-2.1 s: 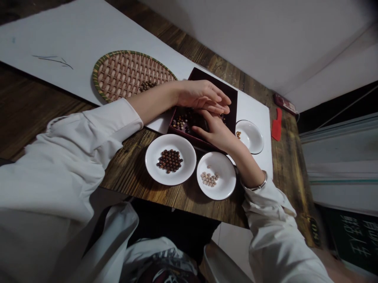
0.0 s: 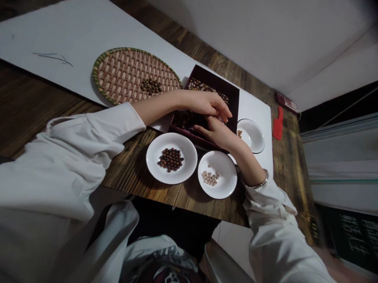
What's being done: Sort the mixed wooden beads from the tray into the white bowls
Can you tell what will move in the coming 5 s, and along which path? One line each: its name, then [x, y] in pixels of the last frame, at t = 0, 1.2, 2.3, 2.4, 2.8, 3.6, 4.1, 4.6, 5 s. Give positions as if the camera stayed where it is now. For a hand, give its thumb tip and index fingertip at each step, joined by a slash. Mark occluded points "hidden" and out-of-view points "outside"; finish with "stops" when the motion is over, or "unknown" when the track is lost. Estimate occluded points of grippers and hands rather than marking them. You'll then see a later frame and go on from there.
left hand: [217, 119]/[232, 121] [224, 119]/[233, 121] [220, 107]/[227, 112] [217, 107]/[230, 110] [216, 108]/[228, 112] [217, 102]/[234, 105] [223, 100]/[233, 102] [231, 94]/[232, 94] [236, 96]/[228, 98]
right hand: [194, 127]/[196, 119] [195, 126]/[197, 114] [197, 120]/[198, 110] [197, 120]/[199, 109] [199, 119]/[201, 110] [207, 109]/[209, 102] [209, 105]/[209, 98] [202, 109]/[200, 109] [195, 117]/[200, 122]

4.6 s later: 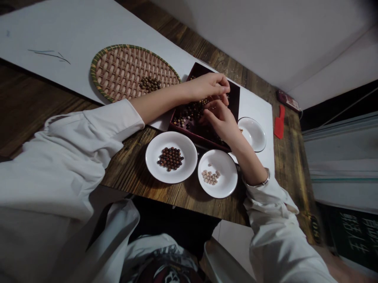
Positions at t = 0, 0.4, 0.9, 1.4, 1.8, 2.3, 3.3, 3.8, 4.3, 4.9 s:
dark brown wooden bead: hidden hidden hidden hidden hidden hidden hidden [189, 142] [182, 158] [182, 158]
left hand: [232, 92]/[233, 92] [237, 93]/[229, 95] [234, 94]/[222, 109] [222, 117]/[214, 126] [209, 128]/[213, 129] [203, 132]/[204, 133] [195, 135]/[202, 137] [203, 131]/[213, 132] [200, 135]/[206, 136] [199, 135]/[205, 137]
right hand: [202, 107]/[200, 107] [195, 115]/[200, 121] [195, 120]/[199, 125] [196, 123]/[191, 119] [197, 122]/[193, 127] [196, 128]/[191, 126] [196, 129]/[192, 123] [196, 128]/[192, 125] [195, 128]/[192, 125] [193, 128]/[191, 126]

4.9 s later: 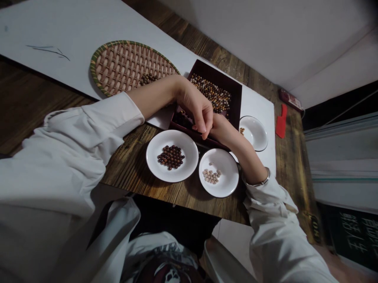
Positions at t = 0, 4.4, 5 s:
left hand: [201, 134]/[206, 136] [213, 130]/[211, 135] [226, 120]/[207, 129]

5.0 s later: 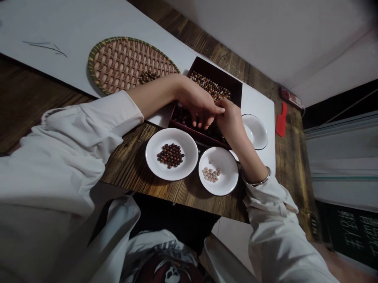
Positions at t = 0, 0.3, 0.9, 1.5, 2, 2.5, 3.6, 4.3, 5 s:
left hand: [226, 118]/[207, 127] [239, 94]/[209, 126] [235, 87]/[221, 117] [236, 87]/[212, 111] [233, 85]/[212, 117] [236, 89]/[210, 113] [236, 72]/[207, 100] [239, 78]/[209, 96] [234, 90]/[212, 92]
right hand: [217, 109]/[212, 109] [217, 107]/[215, 105] [213, 102]/[212, 101] [203, 108]/[208, 105] [204, 107]/[209, 105] [208, 104]/[211, 108] [224, 87]/[224, 103] [224, 85]/[221, 97] [222, 89]/[219, 94]

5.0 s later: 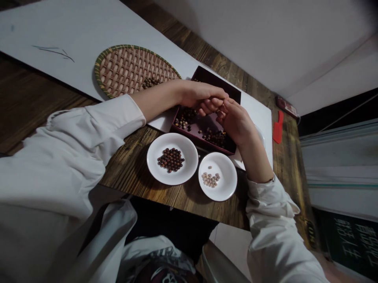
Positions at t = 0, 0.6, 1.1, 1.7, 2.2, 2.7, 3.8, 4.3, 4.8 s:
left hand: [234, 98]/[213, 100] [231, 102]/[218, 103] [226, 103]/[221, 108] [224, 105]/[220, 109] [225, 109]/[229, 119] [226, 115]/[215, 118] [223, 125]/[208, 124] [219, 127]/[208, 133] [219, 129]/[203, 128]
right hand: [223, 97]/[219, 101] [222, 98]/[221, 99] [222, 98]/[221, 101] [229, 96]/[226, 101] [229, 95]/[225, 100] [231, 94]/[225, 99] [228, 93]/[222, 101] stops

